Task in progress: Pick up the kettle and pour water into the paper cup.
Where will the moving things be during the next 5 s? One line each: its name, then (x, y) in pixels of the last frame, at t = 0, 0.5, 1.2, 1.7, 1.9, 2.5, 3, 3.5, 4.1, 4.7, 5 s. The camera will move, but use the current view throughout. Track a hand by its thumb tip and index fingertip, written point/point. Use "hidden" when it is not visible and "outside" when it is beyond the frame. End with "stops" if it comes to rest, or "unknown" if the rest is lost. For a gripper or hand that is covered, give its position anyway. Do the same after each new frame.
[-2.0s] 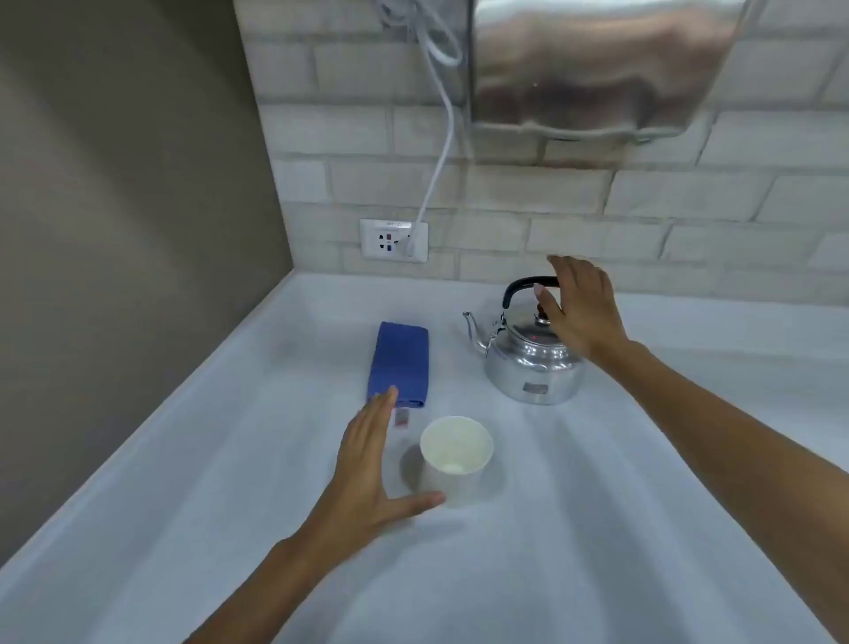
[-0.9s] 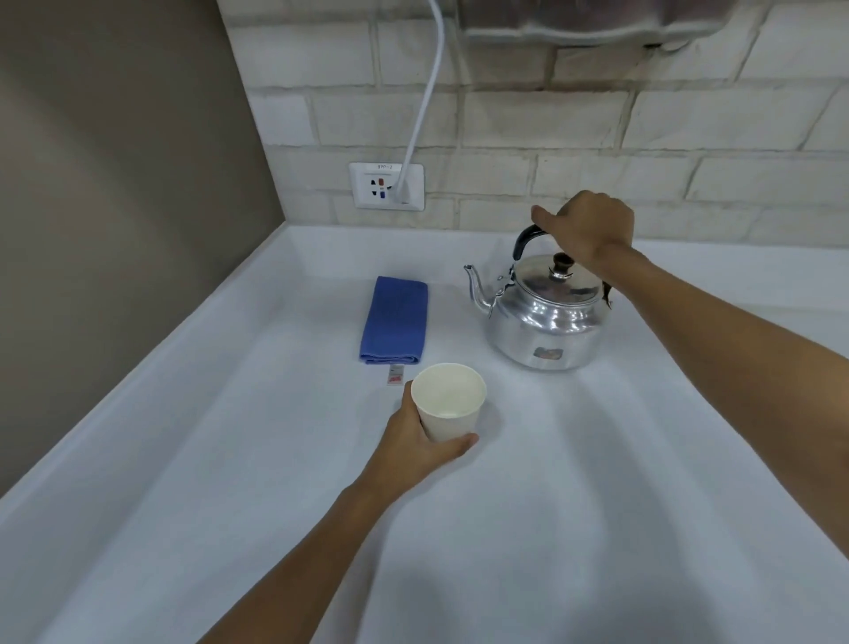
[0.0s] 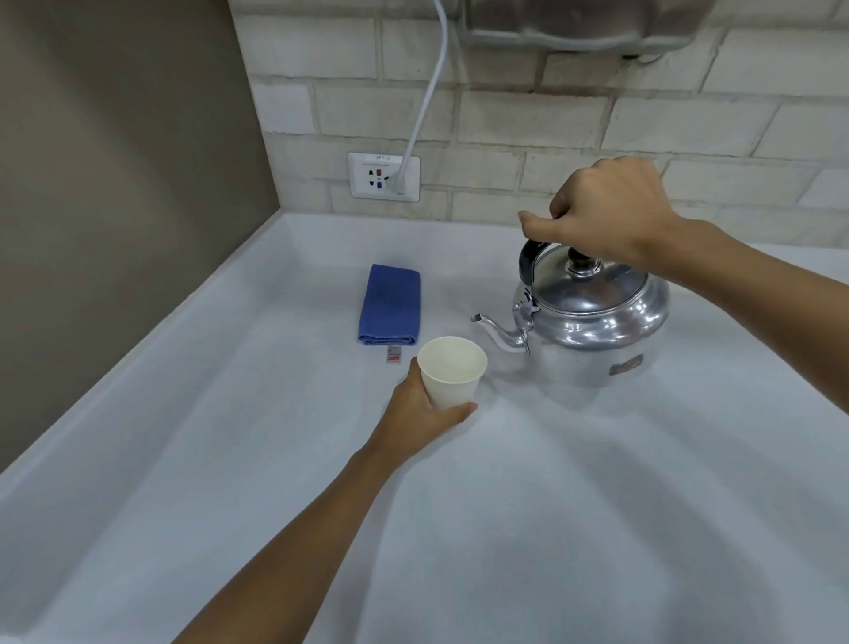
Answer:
silver kettle with black handle: (593, 323) (583, 316) (586, 311) (590, 305) (593, 301) (600, 301) (603, 301) stops
right hand: (524, 212)/(584, 232) (498, 220)/(563, 232) (492, 217)/(561, 220) (492, 215)/(565, 213) (493, 214)/(564, 212) (497, 211)/(571, 212) (498, 211)/(574, 208) (501, 208)/(575, 203) (502, 203)/(579, 199) stops

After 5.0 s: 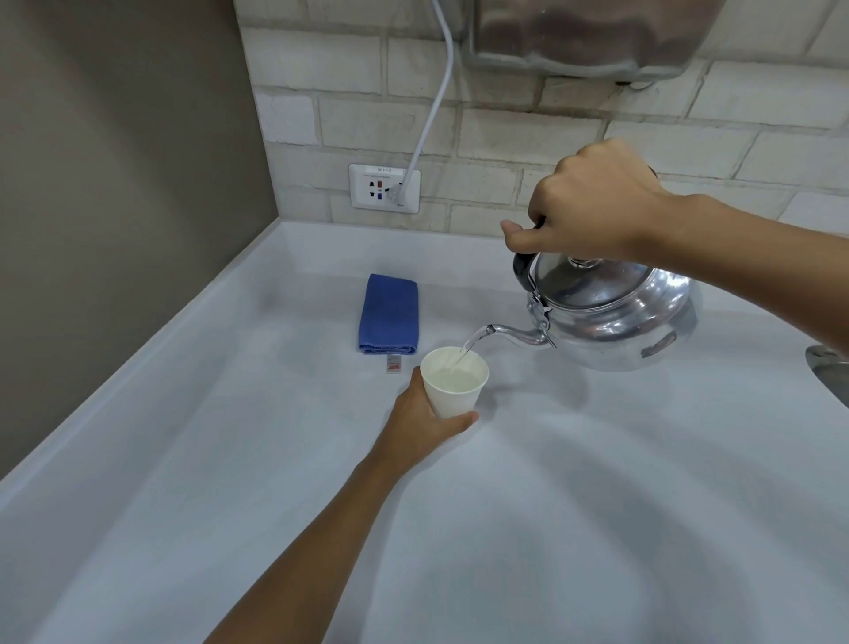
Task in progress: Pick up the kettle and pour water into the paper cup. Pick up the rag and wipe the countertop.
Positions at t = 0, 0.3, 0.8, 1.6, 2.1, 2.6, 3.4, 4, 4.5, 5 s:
silver kettle with black handle: (613, 309) (612, 310) (611, 313) (596, 328) (586, 348) (541, 312) (526, 309) stops
folded blue rag: (390, 315) (390, 315) (390, 315) (390, 315) (390, 315) (390, 315) (390, 315) (390, 315) (391, 318) (422, 362)
left hand: (479, 414)/(440, 363) (479, 414)/(441, 365) (479, 414)/(441, 366) (480, 415)/(439, 366) (481, 416)/(439, 368) (482, 415)/(439, 367) (480, 416)/(441, 366) (380, 340)/(362, 302) (404, 310)/(394, 289) (432, 379)/(449, 341)
right hand: (507, 216)/(582, 215) (506, 216)/(581, 217) (507, 221)/(580, 218) (501, 236)/(572, 233) (535, 232)/(593, 252) (547, 213)/(571, 236) (524, 211)/(548, 241) (503, 408)/(521, 373) stops

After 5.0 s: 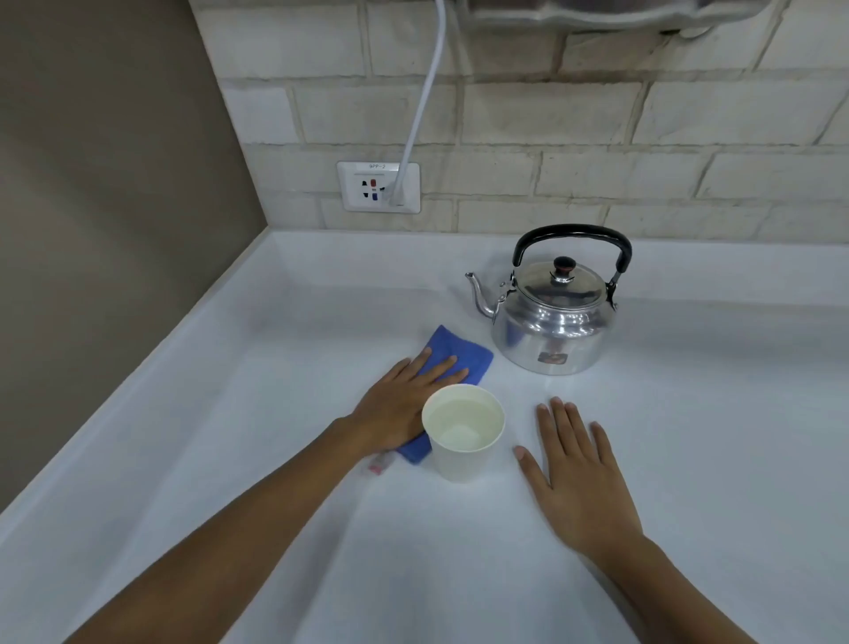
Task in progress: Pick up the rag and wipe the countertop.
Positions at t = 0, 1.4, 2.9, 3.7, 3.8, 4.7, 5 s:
folded blue rag: (431, 389) (297, 610) outside (618, 558) (643, 514) (548, 449) (566, 484)
left hand: (442, 409)/(460, 364) (325, 608)/(317, 518) (365, 485)/(355, 436) stops
right hand: (524, 449)/(548, 398) (523, 451)/(546, 406) (417, 627)/(452, 540) (585, 534)/(587, 473) (607, 488)/(613, 434) (511, 442)/(490, 401) (532, 479)/(505, 436)

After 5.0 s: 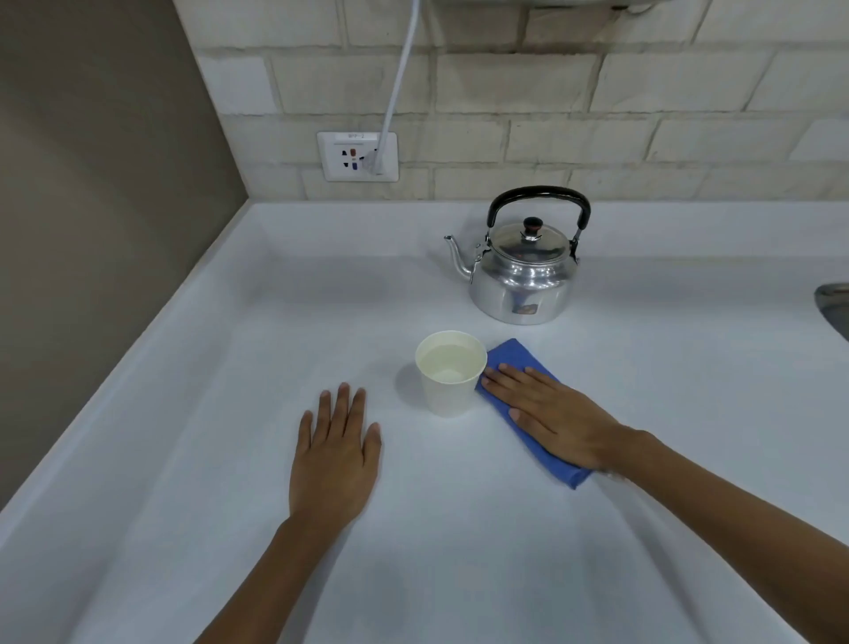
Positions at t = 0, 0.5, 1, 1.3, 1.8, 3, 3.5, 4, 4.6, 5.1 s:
folded blue rag: (540, 410) (561, 435) (558, 468) (598, 455) (512, 515) (375, 474) (322, 417) (328, 391) (387, 368) (402, 318)
left hand: (371, 424)/(354, 381) (371, 424)/(354, 382) (370, 425)/(354, 384) (369, 425)/(353, 384) (365, 423)/(350, 385) (404, 438)/(388, 395) (345, 387)/(338, 354) (351, 366)/(344, 332) (423, 370)/(445, 346) (425, 304)/(423, 279)
right hand: (511, 409)/(487, 375) (532, 429)/(517, 386) (528, 456)/(524, 407) (570, 438)/(568, 394) (520, 440)/(514, 398) (539, 390)/(534, 358) stops

